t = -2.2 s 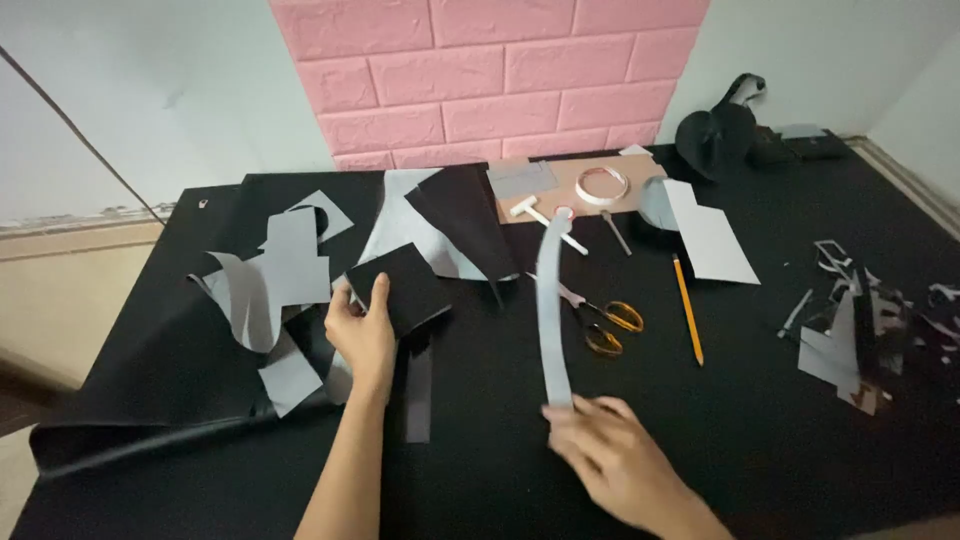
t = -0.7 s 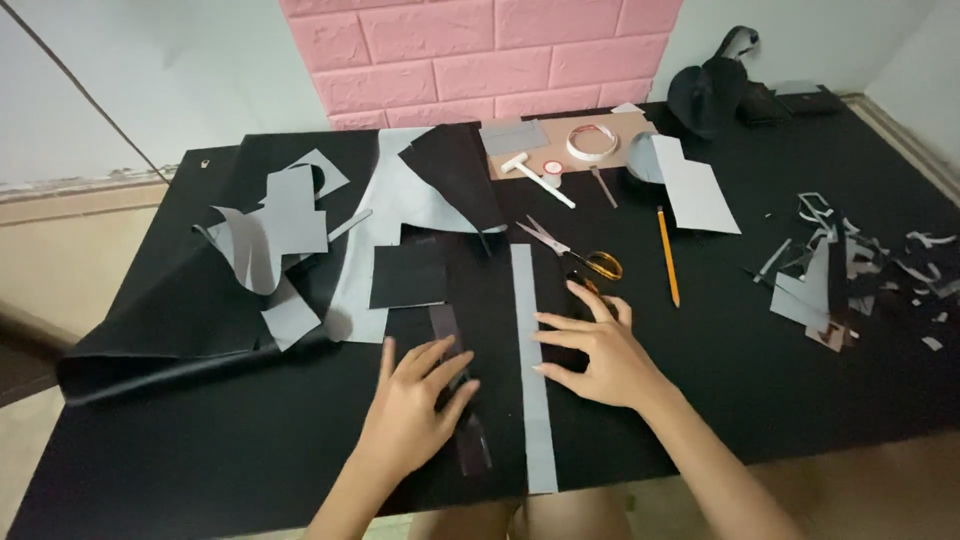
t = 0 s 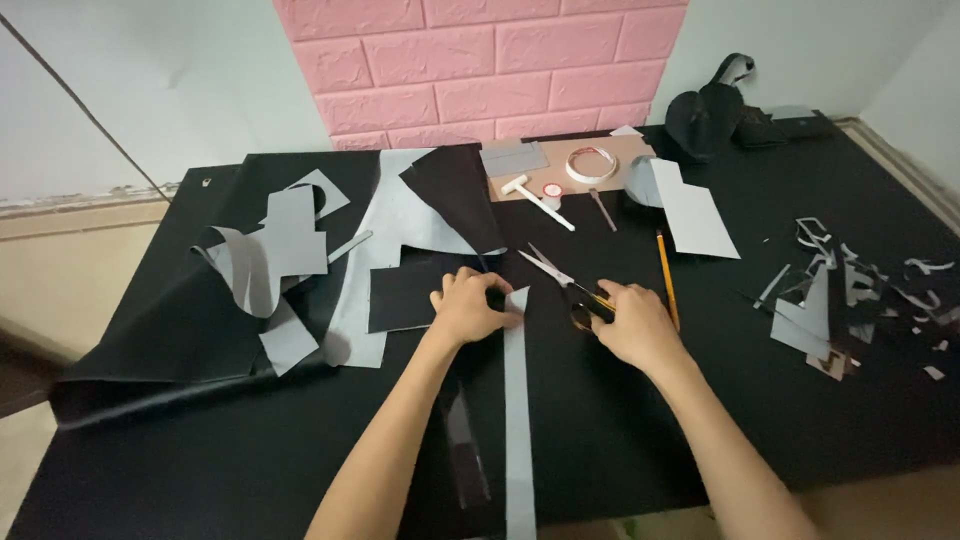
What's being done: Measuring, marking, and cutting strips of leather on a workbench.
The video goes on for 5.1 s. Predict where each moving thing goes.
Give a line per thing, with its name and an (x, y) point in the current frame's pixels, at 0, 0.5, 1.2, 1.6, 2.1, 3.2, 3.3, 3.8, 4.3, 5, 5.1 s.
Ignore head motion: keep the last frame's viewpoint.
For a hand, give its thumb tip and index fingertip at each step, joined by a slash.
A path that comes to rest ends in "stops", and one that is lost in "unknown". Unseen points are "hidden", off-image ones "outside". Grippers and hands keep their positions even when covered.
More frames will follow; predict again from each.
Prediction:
long grey-backed leather strip: (518, 408) (524, 380) (540, 382) (540, 390) (525, 361) (556, 378) (553, 379) (578, 373) stops
orange-handled scissors: (573, 288) (565, 283) (536, 284) (535, 287) (556, 271) (554, 289) (546, 290) (525, 293) (563, 301) (605, 284) (610, 282)
clear purple ruler: (454, 405) (454, 405) (454, 405) (454, 405) (454, 405) (454, 405) (454, 405) (449, 394) (519, 408) (574, 377) (571, 374)
left hand: (520, 322)/(509, 294) (501, 277)/(498, 260) (503, 291)/(510, 261) (515, 308)/(525, 273) (482, 271)/(485, 294) (468, 290)/(487, 303) (483, 286)/(505, 276) (475, 434)/(462, 380) outside/(558, 510) (589, 452)/(591, 366) (576, 396)/(575, 314)
right hand: (593, 320)/(600, 287) (566, 320)/(576, 283) (515, 312)/(525, 283) (517, 320)/(526, 292) (544, 279)/(537, 268) (523, 338)/(538, 295) (516, 333)/(532, 295) (516, 329)/(519, 291) (570, 334)/(564, 298) (590, 322)/(589, 282) (593, 314)/(600, 282)

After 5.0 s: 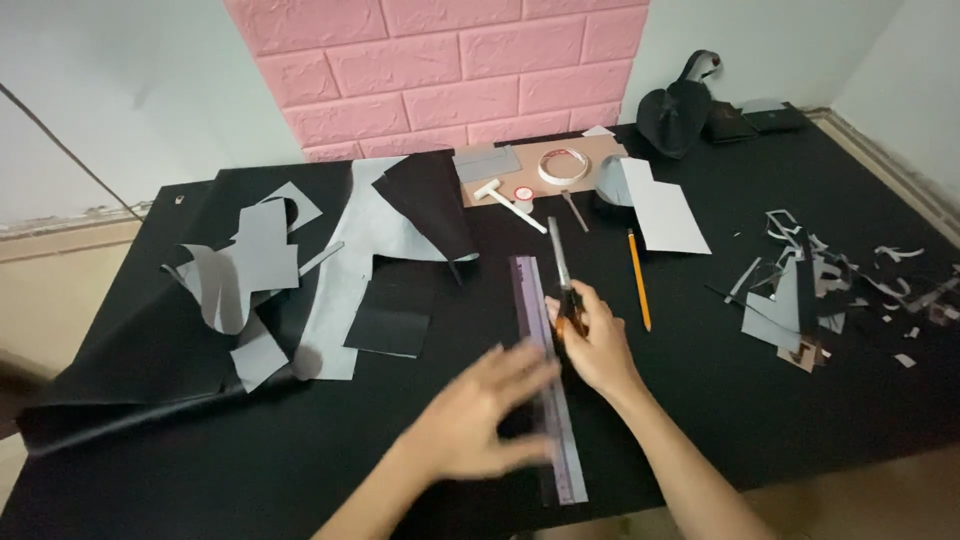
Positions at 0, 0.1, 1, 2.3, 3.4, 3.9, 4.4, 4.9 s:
orange-handled scissors: (566, 285) (569, 282) (590, 296) (594, 336) stops
yellow pencil: (639, 280) (639, 280) (639, 280) (639, 280) (636, 263) (608, 242) (586, 248) (583, 257)
left hand: (553, 454)/(558, 367) (545, 397)/(543, 315) (552, 388)/(537, 302) stops
right hand: (562, 322)/(560, 282) (564, 314)/(571, 282) (615, 337)/(583, 310) (561, 329)/(553, 315) (641, 283)/(654, 298) (561, 248)/(561, 246) (549, 249)/(551, 250) (550, 259)/(553, 264)

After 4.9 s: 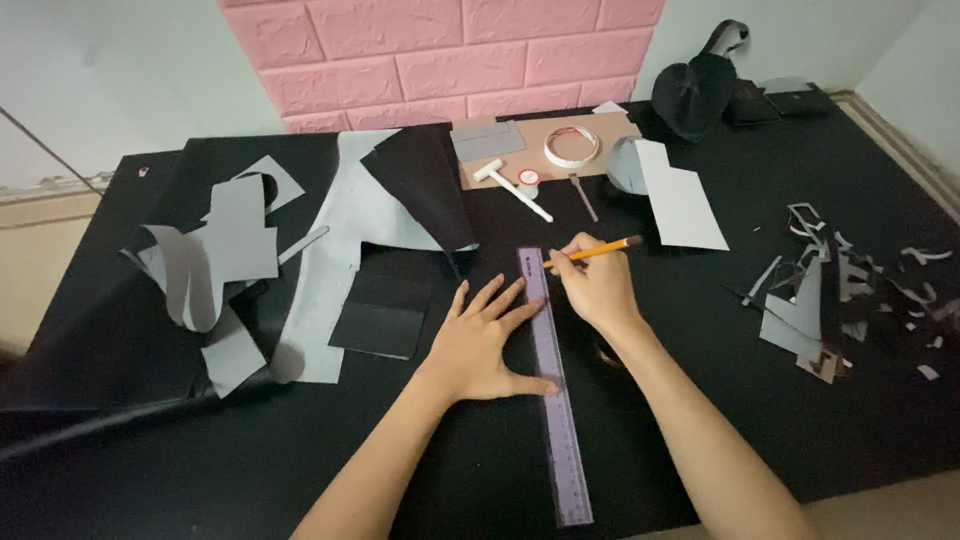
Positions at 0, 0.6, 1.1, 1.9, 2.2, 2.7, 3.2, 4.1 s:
yellow pencil: (593, 252) (610, 285) (591, 231) (595, 272) (612, 298) (625, 352) (644, 404) (647, 436)
right hand: (556, 253)/(560, 258) (569, 300)/(566, 312) (553, 241)/(553, 247) (553, 269)/(560, 280) (567, 306)/(566, 319) (581, 356)/(582, 377) (592, 404)/(601, 428) (599, 398)/(587, 385)

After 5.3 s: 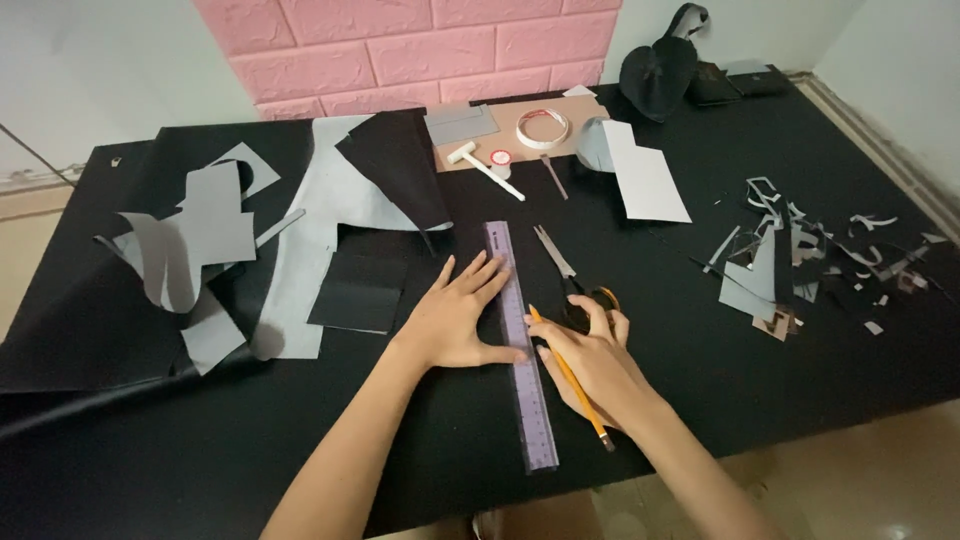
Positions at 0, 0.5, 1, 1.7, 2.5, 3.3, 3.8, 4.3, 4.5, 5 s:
yellow pencil: (571, 378) (572, 378) (634, 349) (628, 349) (617, 308) (545, 247) (553, 280) (569, 338) (575, 354) (599, 424)
right hand: (540, 347)/(531, 332) (539, 350)/(528, 333) (613, 307)/(611, 309) (601, 307)/(591, 312) (580, 275)/(580, 304) (525, 238)/(526, 233) (539, 269)/(531, 273) (547, 324)/(546, 332) (554, 336)/(551, 346) (572, 407)/(570, 413)

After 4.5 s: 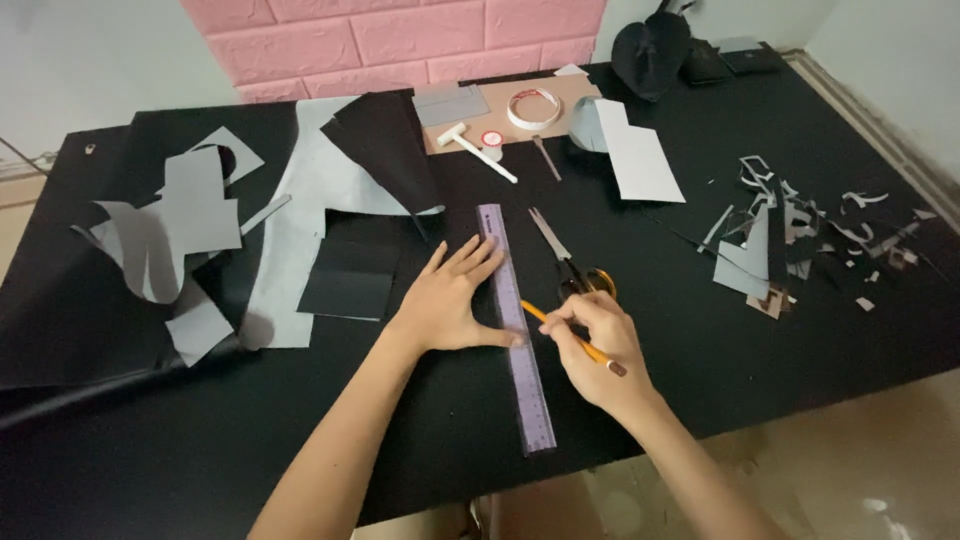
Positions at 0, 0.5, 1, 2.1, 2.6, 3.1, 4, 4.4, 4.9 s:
long grey-backed leather strip: (516, 322) (516, 322) (516, 322) (516, 322) (516, 322) (516, 322) (511, 333) (543, 324) (571, 289)
clear purple ruler: (511, 326) (515, 329) (515, 333) (514, 335) (511, 335) (504, 338) (448, 306) (436, 306) (436, 306)
yellow pencil: (573, 337) (598, 407) (612, 477) (623, 501) (625, 495) (679, 438) (561, 388) (591, 362) (569, 414)
left hand: (523, 350)/(504, 253) (521, 345)/(502, 248) (521, 344)/(502, 247) (520, 346)/(501, 248) (519, 346)/(501, 248) (511, 348)/(499, 249) (461, 291)/(484, 249) (495, 311)/(495, 295) (516, 316)/(517, 278)
right hand: (551, 321)/(548, 331) (571, 391)/(568, 397) (584, 457)/(580, 456) (600, 478)/(590, 473) (596, 471)/(589, 470) (658, 399)/(636, 369) (529, 426)/(517, 375) (547, 380)/(556, 330) (526, 466)/(521, 387)

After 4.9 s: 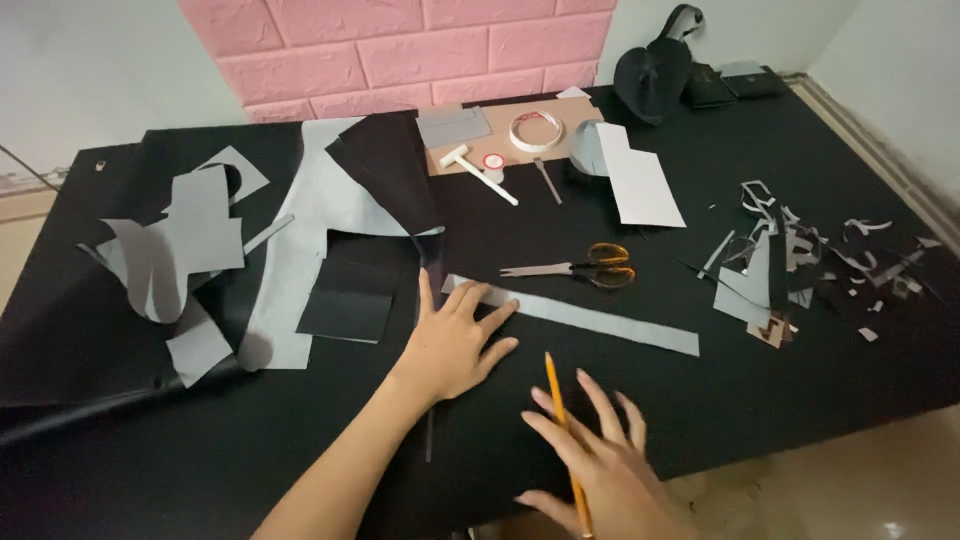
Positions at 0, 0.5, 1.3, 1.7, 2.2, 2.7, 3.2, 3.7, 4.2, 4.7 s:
long grey-backed leather strip: (570, 315) (551, 323) (523, 397) (505, 367) (508, 361) (512, 344) (529, 343) stops
clear purple ruler: (430, 337) (430, 337) (426, 335) (411, 308) (434, 317) (489, 350) (485, 341) (480, 334) (466, 332) (456, 328)
yellow pencil: (567, 442) (607, 397) (541, 378) (534, 298) (528, 309) (534, 301) (550, 294) (556, 293) (546, 279) (546, 277)
left hand: (515, 342)/(516, 302) (551, 369)/(516, 370) (433, 311)/(422, 298) (423, 306)/(412, 291) (448, 316)/(421, 296) (510, 367)/(490, 304) (494, 333)/(478, 295) (464, 295)/(454, 274) (469, 300)/(456, 289) (461, 299)/(452, 283)
right hand: (522, 495)/(519, 413) (571, 397)/(579, 352) (512, 403)/(492, 363) (487, 351)/(502, 277) (496, 337)/(498, 304) (504, 319)/(505, 285) (524, 312)/(518, 285) (521, 287)/(508, 261) (544, 274)/(524, 251) (543, 272)/(526, 253)

